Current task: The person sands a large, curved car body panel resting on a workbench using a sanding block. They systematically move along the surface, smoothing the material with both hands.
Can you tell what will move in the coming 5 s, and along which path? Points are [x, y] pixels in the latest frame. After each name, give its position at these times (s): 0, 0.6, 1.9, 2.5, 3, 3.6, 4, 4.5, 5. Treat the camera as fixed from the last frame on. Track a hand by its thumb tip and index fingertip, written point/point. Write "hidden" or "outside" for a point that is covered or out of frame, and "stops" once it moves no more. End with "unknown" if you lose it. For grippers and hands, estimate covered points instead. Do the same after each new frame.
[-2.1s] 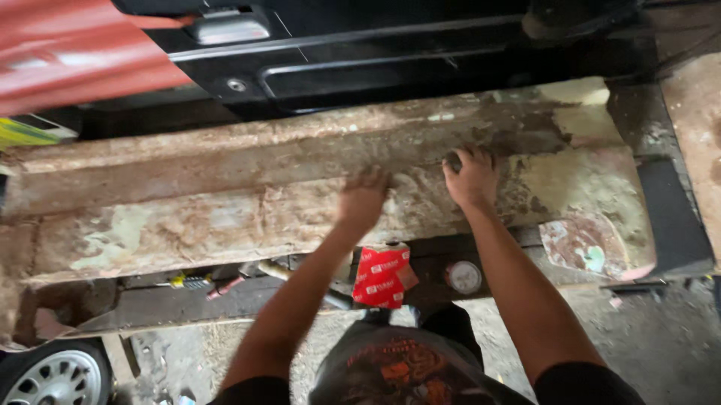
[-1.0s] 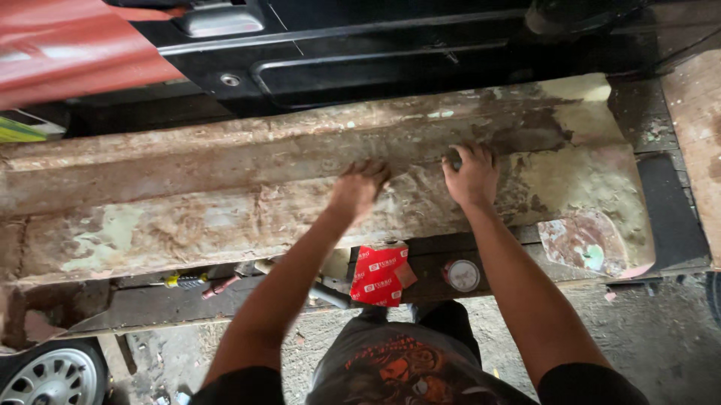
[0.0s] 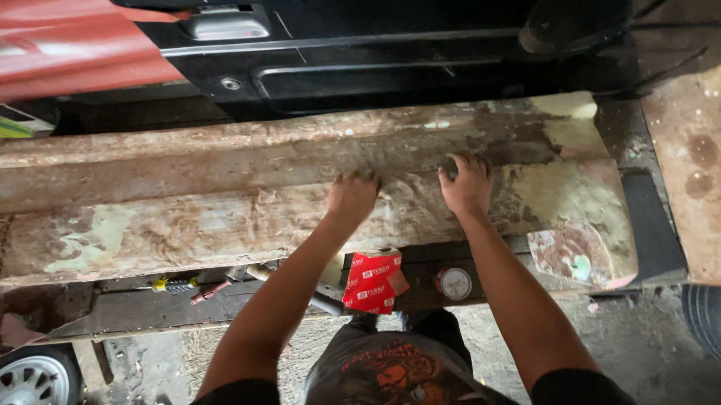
dark sandpaper pad: [449, 168] [448, 167] [449, 206] [495, 187] [531, 175] [533, 175] [536, 180] [534, 168] [538, 177]
long rusty car body panel: [315, 186] [315, 186] [315, 186] [303, 180] [303, 186] stops
left hand: [373, 189]/[375, 180] [369, 218]/[371, 198] [413, 211]/[422, 188] [444, 196]/[447, 169] [442, 175]/[424, 154] [437, 187]/[421, 164] [439, 187]/[422, 164] stops
right hand: [442, 167]/[451, 153] [439, 165]/[452, 150] [446, 219]/[448, 186] [492, 208]/[486, 189] [521, 181]/[518, 172] [525, 184]/[524, 177] [527, 184]/[526, 179] [524, 183]/[526, 181] [523, 181]/[524, 170]

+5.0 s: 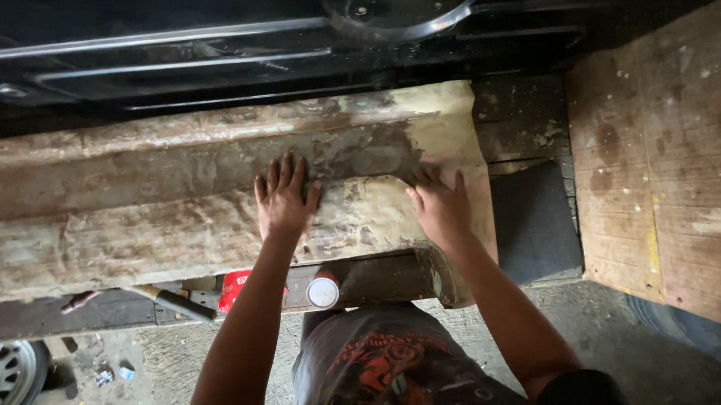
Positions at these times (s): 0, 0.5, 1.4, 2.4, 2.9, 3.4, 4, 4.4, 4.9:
dark sandpaper pad: [422, 175] [423, 171] [429, 179] [431, 212] [426, 196] [423, 172] [437, 179] [396, 210] [368, 180]
left hand: [318, 184]/[300, 156] [319, 182]/[301, 154] [323, 177]/[305, 151] [322, 173]/[305, 148] [322, 173]/[303, 148] [321, 171]/[304, 147] [319, 170]/[303, 147] [321, 168]/[303, 145] [310, 180]/[302, 152]
right hand: [405, 179]/[409, 167] [418, 179]/[425, 183] [415, 199]/[413, 192] [424, 226]/[426, 204] [421, 217]/[424, 200] [424, 198]/[426, 194] [436, 197]/[440, 204] [401, 225]/[396, 214] [367, 193]/[369, 197]

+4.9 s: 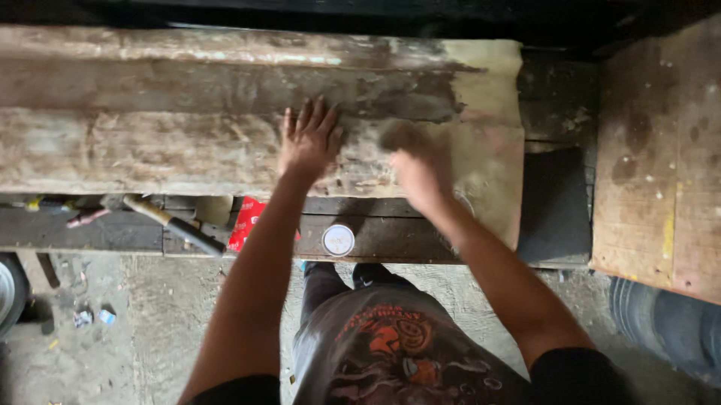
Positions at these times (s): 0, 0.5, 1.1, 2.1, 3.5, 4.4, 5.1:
dark sandpaper pad: [398, 137] [417, 119] [362, 148] [358, 156] [460, 150] [315, 177] [269, 136]
long rusty car body panel: [171, 115] [169, 115] [164, 116] [167, 116] [189, 105] [186, 114] [160, 112]
left hand: [341, 127]/[335, 99] [286, 135]/[273, 109] [288, 136]/[276, 111] [291, 135]/[280, 111] [276, 148]/[265, 116] [191, 127]/[179, 100] [208, 113]/[203, 90]
right hand: [395, 150]/[395, 155] [396, 140]/[397, 136] [365, 163]/[365, 151] [358, 180]/[352, 177] [441, 167]/[438, 167] [320, 196]/[316, 168] [271, 151]/[264, 127]

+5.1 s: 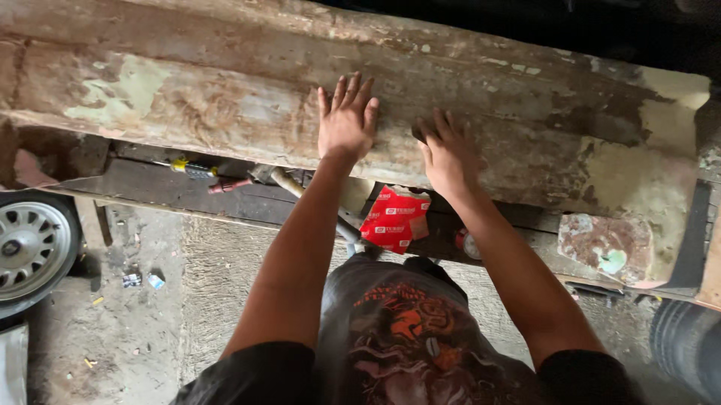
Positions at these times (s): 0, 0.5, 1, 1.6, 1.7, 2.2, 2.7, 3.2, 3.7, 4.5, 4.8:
dark sandpaper pad: [425, 132] [500, 160] [462, 165] [439, 169] [439, 168] [438, 164] [432, 163] [450, 144] [416, 185] [393, 192] [466, 160]
left hand: [375, 101]/[367, 76] [381, 101]/[376, 79] [383, 112]/[377, 80] [382, 114]/[379, 81] [382, 114]/[379, 83] [383, 126]/[380, 89] [345, 156]/[340, 119] [240, 114]/[231, 78] [315, 144]/[322, 110] [305, 140]/[310, 106] [313, 120]/[310, 89]
right hand: [423, 146]/[422, 122] [488, 170]/[496, 147] [460, 181]/[456, 158] [430, 188]/[438, 160] [430, 188]/[437, 160] [430, 187]/[434, 157] [424, 183]/[428, 153] [439, 155]/[448, 134] [423, 183]/[428, 178] [401, 187]/[404, 181] [460, 172]/[470, 154]

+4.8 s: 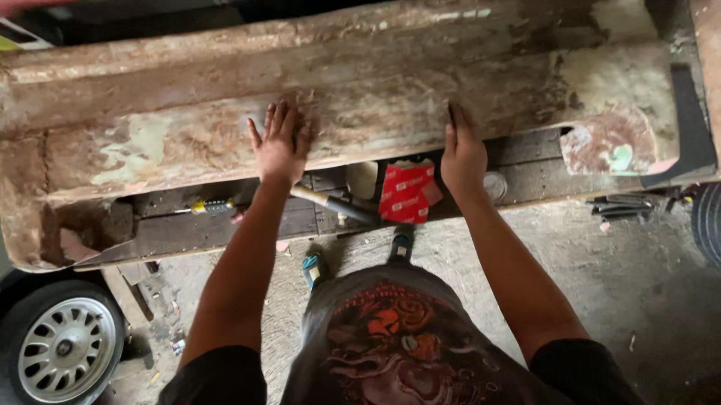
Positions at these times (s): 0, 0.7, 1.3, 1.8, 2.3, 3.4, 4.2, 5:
dark sandpaper pad: [453, 115] [359, 140] [387, 98] [334, 104] [315, 117] [267, 147] [254, 137] [273, 131]
long rusty car body panel: [344, 92] [339, 90] [329, 92] [316, 86] [308, 97] [271, 98] [277, 103] [282, 93]
left hand: [304, 127]/[292, 102] [294, 119]/[282, 98] [298, 121]/[288, 92] [245, 130]/[223, 103] [246, 133]/[234, 105] [213, 131]/[195, 109] stops
right hand: [451, 127]/[454, 108] [367, 153]/[364, 141] [373, 118]/[372, 119] [324, 118]/[328, 100] [309, 138]/[308, 123] [270, 164]/[258, 139] [256, 155]/[251, 137] [277, 150]/[270, 124]

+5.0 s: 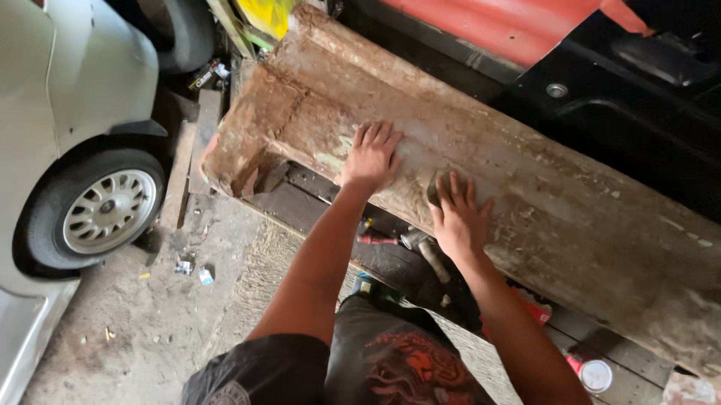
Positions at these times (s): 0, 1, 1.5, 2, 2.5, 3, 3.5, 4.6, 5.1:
dark sandpaper pad: [440, 190] [448, 178] [386, 168] [358, 163] [335, 160] [348, 181] [335, 170] [353, 175] [335, 167]
long rusty car body panel: [501, 189] [503, 192] [494, 182] [490, 186] stops
left hand: [396, 157]/[399, 132] [340, 162]/[339, 126] [307, 132]/[301, 99] [299, 122]/[296, 96] [290, 119]/[280, 90] stops
right hand: [433, 207]/[442, 182] [435, 190]/[445, 168] [372, 184]/[380, 157] [347, 185]/[350, 159] [347, 185]/[334, 163] [344, 194]/[329, 176] [343, 192]/[326, 168] [345, 193]/[334, 169] [342, 195]/[328, 172]

